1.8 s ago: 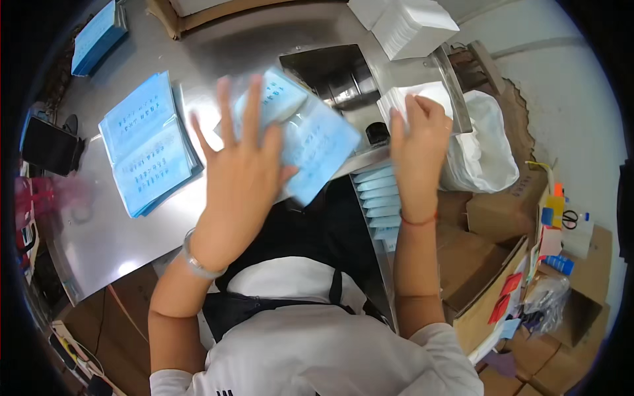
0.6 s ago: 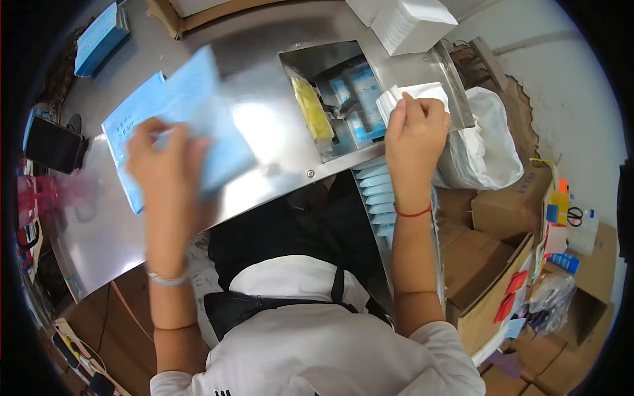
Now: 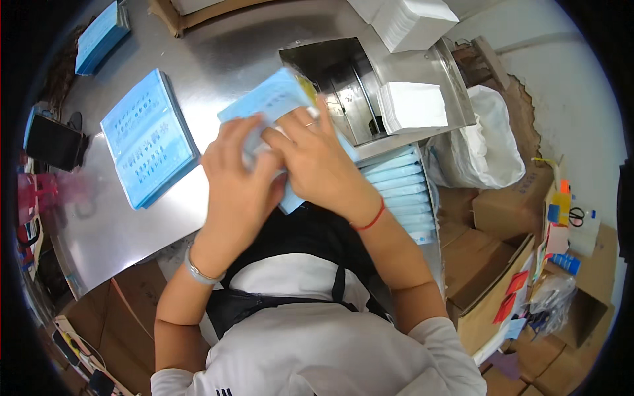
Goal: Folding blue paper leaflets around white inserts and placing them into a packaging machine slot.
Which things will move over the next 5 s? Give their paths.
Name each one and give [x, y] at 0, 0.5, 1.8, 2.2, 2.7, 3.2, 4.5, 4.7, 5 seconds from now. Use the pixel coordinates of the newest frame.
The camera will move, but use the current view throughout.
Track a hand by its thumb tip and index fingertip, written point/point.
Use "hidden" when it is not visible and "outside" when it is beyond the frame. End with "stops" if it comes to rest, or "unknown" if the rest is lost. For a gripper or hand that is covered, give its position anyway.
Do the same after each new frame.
blue printed sleeve: [282, 134] [304, 133] [359, 106] hidden hidden hidden hidden hidden hidden
blue printed sleeve: [147, 138] [147, 138] [295, 134] [290, 137] [270, 140] [294, 132] hidden hidden hidden
blue printed sleeve: hidden hidden [143, 139] [143, 139] [143, 139] [143, 139] [143, 139] [152, 131] [285, 127]
stack of white tissues: [416, 23] [416, 23] [416, 23] [416, 23] [416, 23] [416, 23] [411, 27] [414, 49] [412, 50]
left hand: [271, 179]/[272, 151] [291, 162]/[268, 130] [306, 170]/[292, 149] [260, 166]/[259, 142] [299, 160]/[281, 122] [272, 165]/[283, 119] [149, 156]/[131, 137] [167, 146]/[152, 145] [303, 163]/[280, 146]
right hand: [289, 149]/[278, 133] [402, 110]/[406, 95] [401, 115]/[406, 97] [299, 141]/[291, 124] [388, 116]/[395, 100] [304, 147]/[297, 130] [408, 9]/[418, 16] [420, 39]/[425, 39] [407, 41]/[416, 33]

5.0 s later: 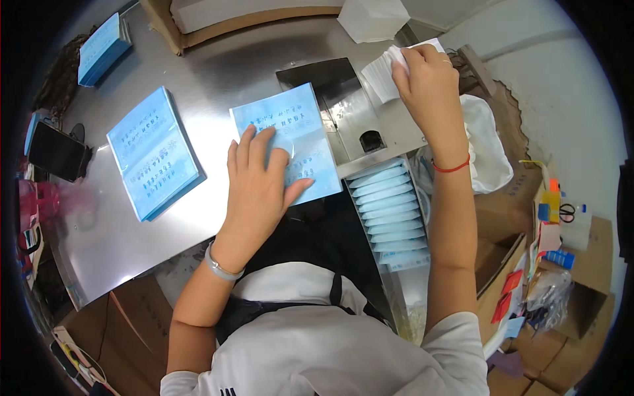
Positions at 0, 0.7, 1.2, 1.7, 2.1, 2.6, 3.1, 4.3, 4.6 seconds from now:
blue printed sleeve: [286, 146] [284, 149] [287, 151] [292, 154] [296, 158] [346, 117] [346, 117] hidden hidden
blue printed sleeve: [152, 152] [152, 152] [152, 152] [152, 152] [152, 152] [152, 152] [275, 148] [272, 144] [278, 139]
stack of white tissues: [401, 71] [401, 100] stops
folded white tissue: hidden hidden hidden hidden hidden hidden hidden [330, 188] [268, 153]
left hand: [302, 179]/[281, 163] [262, 190]/[261, 150] [279, 192]/[275, 153] [291, 184]/[279, 159] [258, 188]/[276, 147] [226, 184]/[213, 144] [284, 184]/[267, 169] [265, 185]/[263, 151] [270, 178]/[261, 143]
right hand: [397, 61]/[405, 53] [291, 200]/[275, 183] [395, 79]/[407, 59] [414, 92]/[412, 80] [293, 206]/[279, 187] [393, 89]/[400, 78] [411, 104]/[410, 84] [323, 188]/[306, 160] [270, 139]/[261, 137]

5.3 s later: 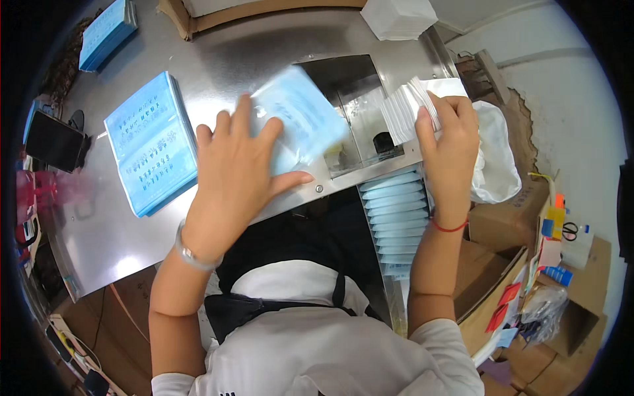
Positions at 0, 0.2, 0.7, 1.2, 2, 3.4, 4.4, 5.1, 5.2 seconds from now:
blue printed sleeve: [290, 124] [300, 157] [331, 114] [372, 123] hidden hidden hidden hidden hidden
blue printed sleeve: [150, 143] [150, 143] [150, 143] [157, 130] [295, 152] [369, 120] hidden hidden hidden
blue printed sleeve: hidden hidden hidden hidden [152, 144] [173, 128] [286, 154] [319, 113] [332, 116]
left hand: [302, 174]/[267, 131] [289, 194]/[293, 157] [291, 206]/[293, 186] [163, 160]/[149, 157] [278, 182]/[286, 167] [186, 154]/[170, 146] [311, 173]/[296, 146] [330, 197]/[368, 161] [301, 195]/[315, 152]
right hand: [422, 110]/[426, 95] [403, 141]/[406, 104] [347, 112]/[344, 100] [426, 109]/[427, 98] [377, 135]/[376, 111] [410, 111]/[417, 100] [412, 116]/[418, 104] [331, 123]/[332, 117] [345, 117]/[347, 114]

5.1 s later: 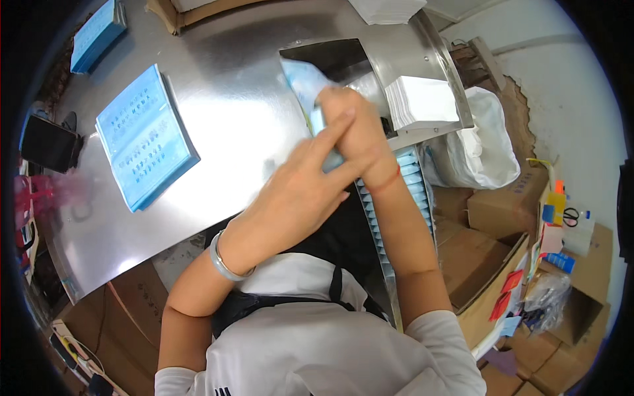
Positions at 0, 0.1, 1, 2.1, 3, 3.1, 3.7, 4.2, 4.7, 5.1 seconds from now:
blue printed sleeve: [310, 99] [323, 101] hidden hidden hidden hidden hidden hidden hidden hidden
blue printed sleeve: [144, 137] [144, 137] [282, 139] [303, 99] [371, 131] hidden hidden hidden hidden hidden
blue printed sleeve: hidden hidden [143, 137] [143, 137] [291, 132] [281, 138] [302, 128] [306, 97] [365, 105] [365, 105]
blue printed sleeve: hidden hidden hidden hidden [142, 136] [142, 136] [142, 136] [142, 136] [163, 117] [288, 126]
folded white tissue: hidden hidden hidden hidden [281, 185] [282, 153] hidden hidden hidden hidden
left hand: [323, 182]/[361, 143] [294, 181]/[306, 135] [253, 168]/[251, 137] [314, 175]/[361, 142] [265, 176]/[270, 138] [252, 171]/[252, 139] [302, 157]/[278, 125] [312, 171]/[338, 135] [174, 137]/[157, 137] [269, 172]/[271, 137]
right hand: [323, 109]/[324, 103] [337, 102]/[339, 100] [289, 164]/[276, 146] [314, 117]/[312, 109] [322, 172]/[308, 149] [282, 178]/[267, 161] [404, 113]/[408, 98] [315, 122]/[308, 111] [393, 106]/[401, 96] [329, 165]/[316, 144]

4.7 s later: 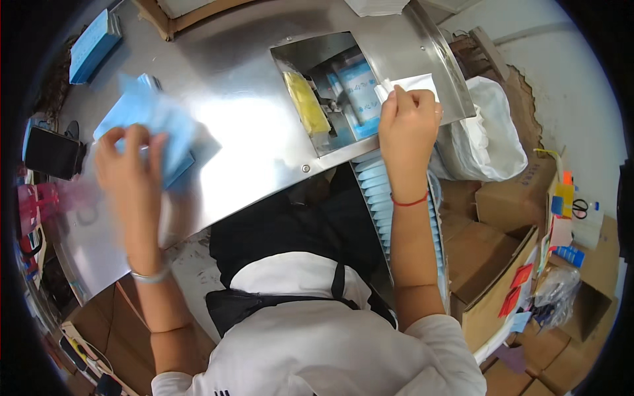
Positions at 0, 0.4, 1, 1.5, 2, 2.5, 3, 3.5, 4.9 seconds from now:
blue printed sleeve: [154, 124] [279, 123] [275, 122] [284, 133] [294, 142] [317, 95] [359, 95] hidden hidden
blue printed sleeve: hidden [133, 143] [133, 143] [133, 143] [133, 143] [133, 143] [133, 143] [139, 134] [287, 134]
stack of white tissues: [408, 94] [408, 94] [408, 94] [408, 94] [408, 94] [408, 94] outside hidden hidden
stack of white tissues: [377, 7] [377, 7] [377, 7] [377, 7] [377, 7] [377, 7] [377, 7] [403, 35] [414, 86]
left hand: [168, 143]/[151, 144] [263, 171]/[262, 135] [311, 145]/[291, 114] [273, 160]/[273, 130] [275, 173]/[280, 135] [312, 208]/[316, 174] [147, 155]/[129, 132] [151, 159]/[137, 160] [274, 172]/[270, 130]
right hand: [387, 96]/[396, 85] [322, 160]/[307, 139] [390, 101]/[394, 89] [400, 103]/[404, 96] [391, 123]/[386, 101] [331, 89]/[341, 81] outside [394, 38]/[396, 29] [374, 135]/[362, 108]

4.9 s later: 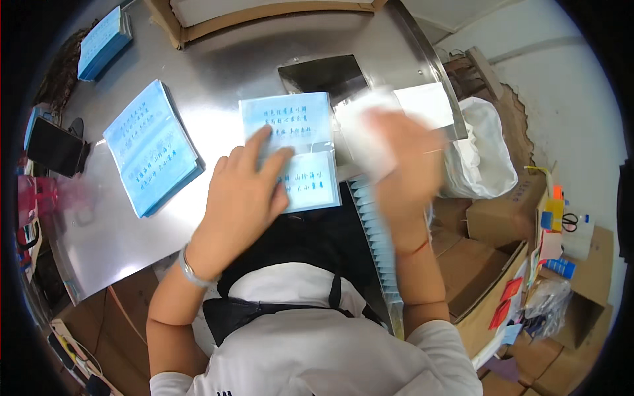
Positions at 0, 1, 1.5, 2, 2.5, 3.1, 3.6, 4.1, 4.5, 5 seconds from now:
blue printed sleeve: [291, 151] [358, 123] hidden hidden hidden hidden hidden hidden hidden hidden
blue printed sleeve: [150, 148] [153, 146] [274, 156] [278, 149] [281, 131] [302, 157] [314, 112] [356, 111] [356, 111] hidden
blue printed sleeve: hidden hidden [148, 151] [148, 151] [148, 151] [148, 151] [148, 151] [149, 145] [286, 153] [283, 151]
folded white tissue: hidden hidden [287, 168] [267, 119] hidden hidden hidden hidden hidden hidden
folded white tissue: hidden hidden hidden hidden [363, 115] [394, 136] hidden hidden hidden hidden
folded white tissue: hidden hidden hidden hidden hidden hidden hidden hidden [395, 131] [274, 142]
left hand: [278, 186]/[277, 146] [164, 164]/[150, 164] [251, 186]/[252, 161] [280, 176]/[271, 141] [278, 165]/[269, 138] [281, 191]/[290, 150] [288, 215]/[296, 189] [148, 166]/[133, 157] [281, 187]/[278, 160] [269, 189]/[278, 165]
right hand: [373, 156]/[362, 131] [407, 120]/[408, 105] [289, 186]/[271, 173] [391, 118]/[396, 104] [388, 130]/[390, 102] [356, 173]/[339, 146] [322, 110]/[316, 105] [392, 116]/[398, 103] [384, 145]/[377, 118] [377, 128]/[378, 110]

